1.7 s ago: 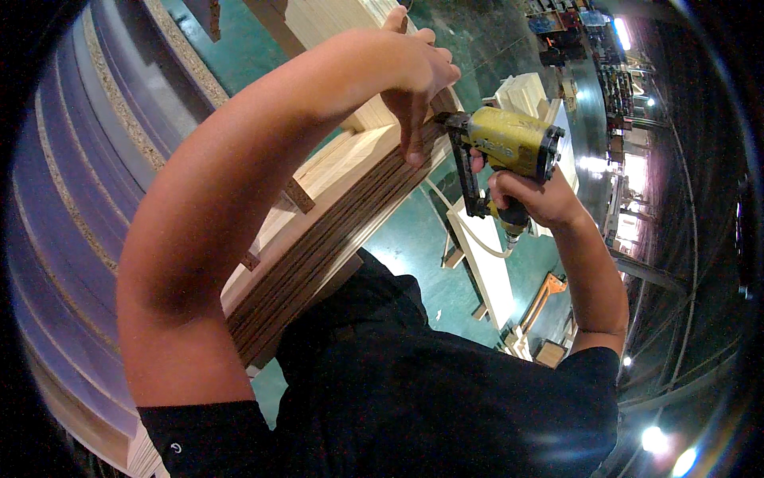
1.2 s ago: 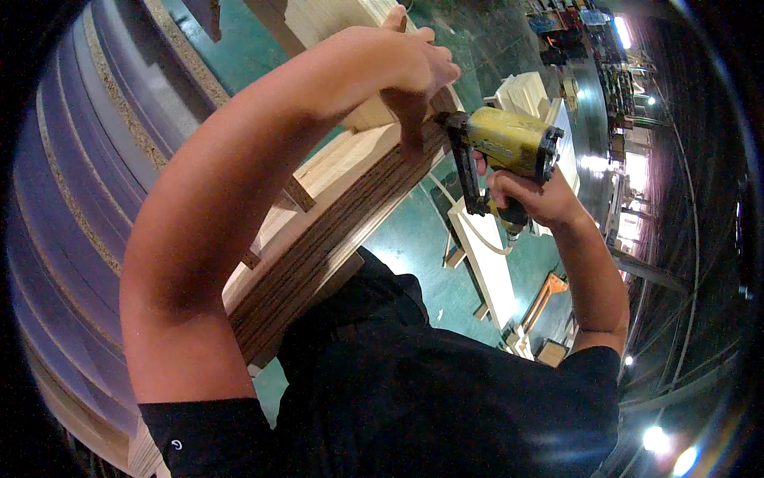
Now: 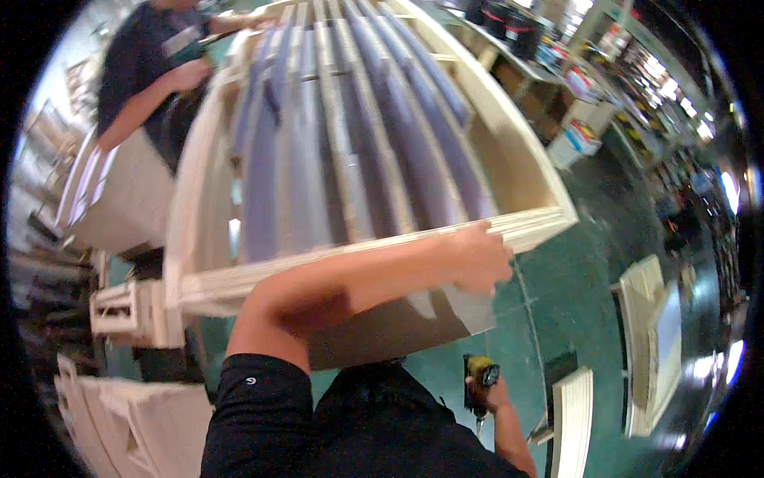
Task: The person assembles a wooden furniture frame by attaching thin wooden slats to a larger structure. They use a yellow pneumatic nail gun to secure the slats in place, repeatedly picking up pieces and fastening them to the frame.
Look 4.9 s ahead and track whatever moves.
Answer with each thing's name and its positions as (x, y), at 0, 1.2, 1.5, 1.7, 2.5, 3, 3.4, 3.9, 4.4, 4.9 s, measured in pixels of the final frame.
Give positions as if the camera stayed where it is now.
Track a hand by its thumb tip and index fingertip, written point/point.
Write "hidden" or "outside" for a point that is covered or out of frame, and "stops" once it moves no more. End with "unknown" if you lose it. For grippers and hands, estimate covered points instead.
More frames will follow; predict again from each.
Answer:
yellow pneumatic nail gun: (480, 375) (251, 393) (237, 391) (248, 386) (237, 372) (184, 342) (176, 341) (170, 315) (171, 327) (262, 420)
left hand: (485, 294)/(490, 276) (199, 306)/(197, 289) (199, 308)/(200, 287) (205, 308)/(204, 286) (197, 314)/(200, 289) (181, 295)/(196, 295) (179, 285)/(201, 289) (188, 287)/(201, 289) (187, 285)/(200, 286) (186, 294)/(210, 283)
right hand: (466, 382)/(473, 375) (256, 405)/(277, 399) (244, 402)/(263, 386) (246, 397)/(269, 381) (234, 384)/(256, 362) (195, 366)/(216, 351) (176, 349)/(195, 338) (165, 327)/(182, 315) (168, 342)/(182, 329) (259, 433)/(283, 415)

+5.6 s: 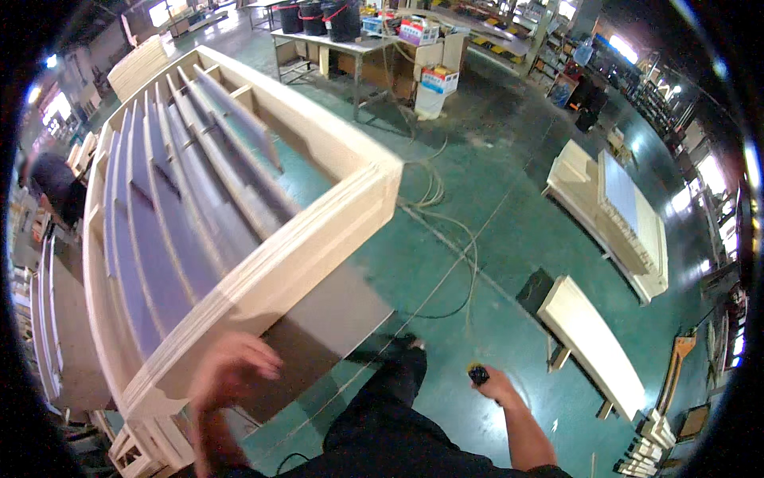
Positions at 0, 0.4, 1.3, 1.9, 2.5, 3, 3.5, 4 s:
yellow pneumatic nail gun: (477, 374) (455, 252) (405, 91) (367, 49) (362, 37) (362, 37) (362, 37) hidden
small plywood block: hidden hidden hidden hidden hidden hidden (291, 0) (249, 41)
small plywood block: hidden hidden hidden hidden (352, 8) (356, 11) outside (242, 35)
left hand: (264, 360)/(263, 356) (471, 263)/(469, 262) (354, 148)/(351, 154) (313, 41)/(312, 44) (342, 11)/(346, 9) (342, 14)/(348, 12) (296, 5)/(289, 6) (261, 42)/(242, 54)
right hand: (470, 386)/(478, 375) (532, 352)/(538, 356) (407, 96)/(409, 96) (366, 56)/(369, 50) outside (357, 9)/(357, 10) outside (243, 30)/(234, 38)

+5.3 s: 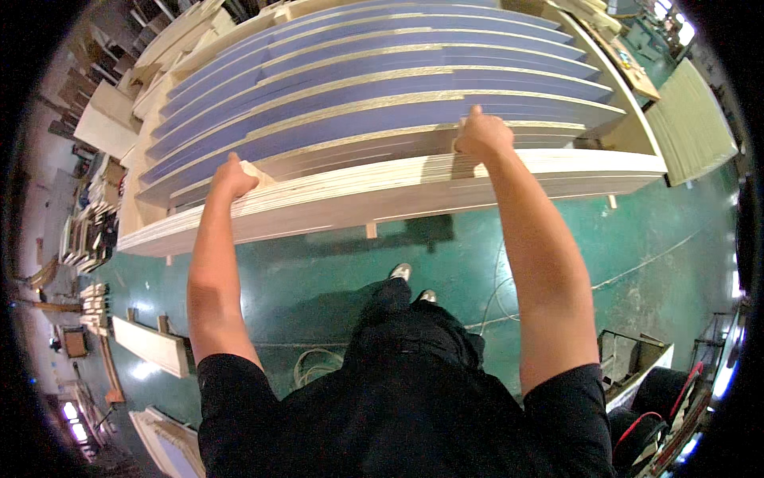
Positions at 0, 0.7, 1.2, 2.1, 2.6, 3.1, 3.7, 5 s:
yellow pneumatic nail gun: hidden hidden hidden hidden (419, 383) (238, 201) (235, 191) (253, 188)
small plywood block: (253, 177) (256, 170) (256, 158) (225, 188) (225, 188) (225, 188) (227, 183) (233, 188)
small plywood block: (467, 147) (476, 132) (474, 139) stops
left hand: (253, 181)/(234, 158) (266, 176)/(247, 153) (253, 145)/(251, 133) (359, 346)/(355, 343) (240, 261)/(232, 220) (230, 232)/(236, 180) stops
right hand: (467, 135)/(479, 120) (471, 140)/(485, 109) (469, 350)/(481, 347) (477, 464)/(469, 465) (433, 386)/(436, 375) (258, 232)/(260, 184) (247, 207)/(233, 181) (260, 210)/(263, 176)

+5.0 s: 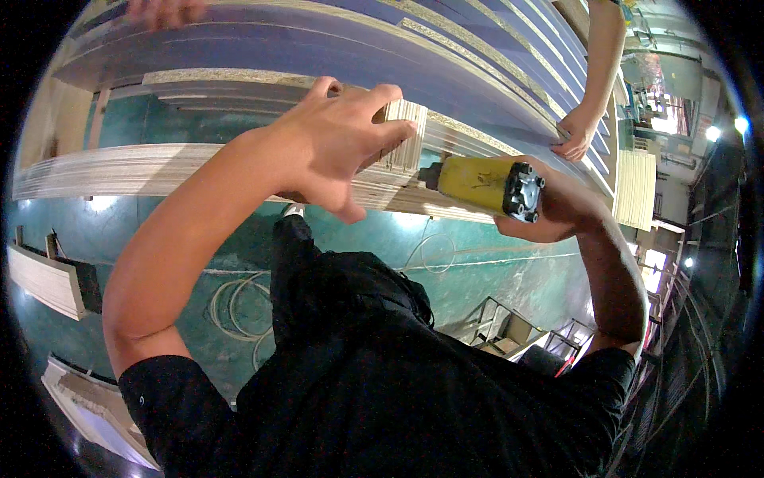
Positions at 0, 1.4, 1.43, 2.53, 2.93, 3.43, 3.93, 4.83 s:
yellow pneumatic nail gun: (483, 185) (567, 261) (569, 260) (582, 216) (583, 218) (588, 230) (494, 318) hidden
small plywood block: (403, 137) (426, 154) stops
small plywood block: (565, 192) (565, 192) (565, 192) (567, 190) (563, 192) (559, 194) (546, 189) (546, 189)
left hand: (343, 211)/(404, 128) (555, 244)/(573, 210) (560, 237)/(580, 203) (550, 225)/(568, 193) (550, 225)/(566, 190) (549, 226)/(569, 191) (538, 221)/(553, 208) (513, 215)/(517, 208)
right hand: (498, 231)/(484, 166) (566, 280)/(565, 266) (570, 276)/(569, 262) (590, 233)/(586, 203) (591, 235)/(587, 205) (596, 245)/(588, 224) (491, 319)/(491, 317) (419, 396)/(418, 399)

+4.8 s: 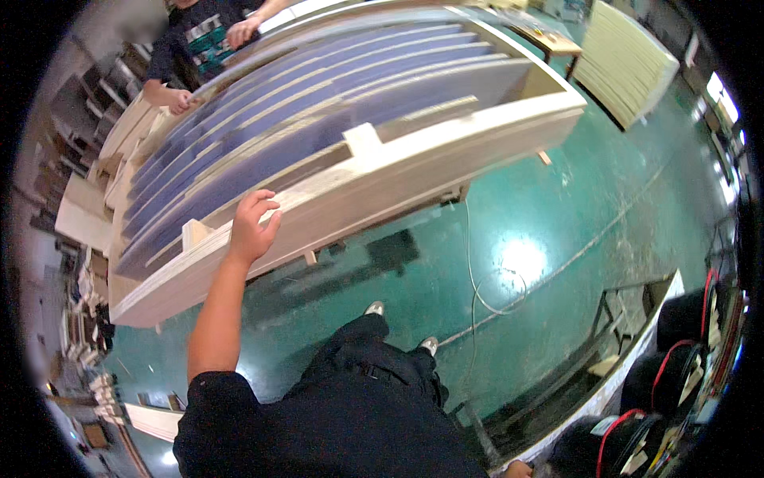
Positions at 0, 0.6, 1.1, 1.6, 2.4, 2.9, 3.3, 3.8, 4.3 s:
thin lavender-faced wooden slat: hidden (318, 134) (302, 131) (241, 186) (256, 194) (264, 189) (281, 172) (302, 164) hidden
left hand: (277, 214)/(276, 207) (246, 161)/(248, 124) (258, 150)/(258, 133) (190, 210)/(185, 201) (218, 219)/(218, 211) (221, 214)/(223, 207) (213, 222)/(210, 212) (212, 226)/(207, 213) (213, 209)/(208, 194)
right hand: (520, 459)/(523, 462) (383, 151)/(368, 106) (413, 116)/(409, 97) (326, 139)/(320, 127) (334, 149)/(333, 143) (344, 151)/(338, 141) (330, 159)/(325, 147) (329, 160)/(322, 145) (439, 348)/(446, 339)

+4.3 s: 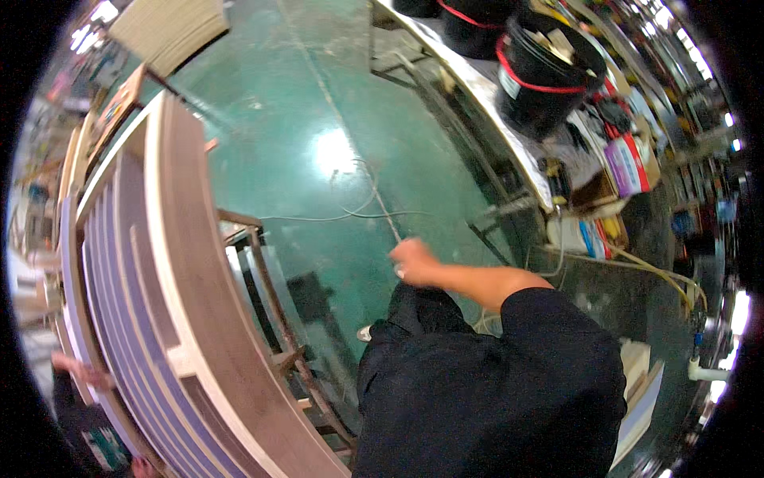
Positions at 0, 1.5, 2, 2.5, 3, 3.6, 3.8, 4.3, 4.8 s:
yellow pneumatic nail gun: (555, 182) outside outside outside outside outside outside (136, 318) (127, 345)
thin lavender-faced wooden slat: hidden outside outside outside outside outside (282, 281) stops
left hand: (263, 477)/outside outside outside outside outside outside outside (249, 452)/(216, 439) (225, 364)/(176, 345)
right hand: (403, 265)/(394, 256) (302, 450)/(286, 437) outside outside outside outside/(238, 473) (244, 474)/(226, 471) (147, 300)/(131, 290) (141, 303)/(137, 308)

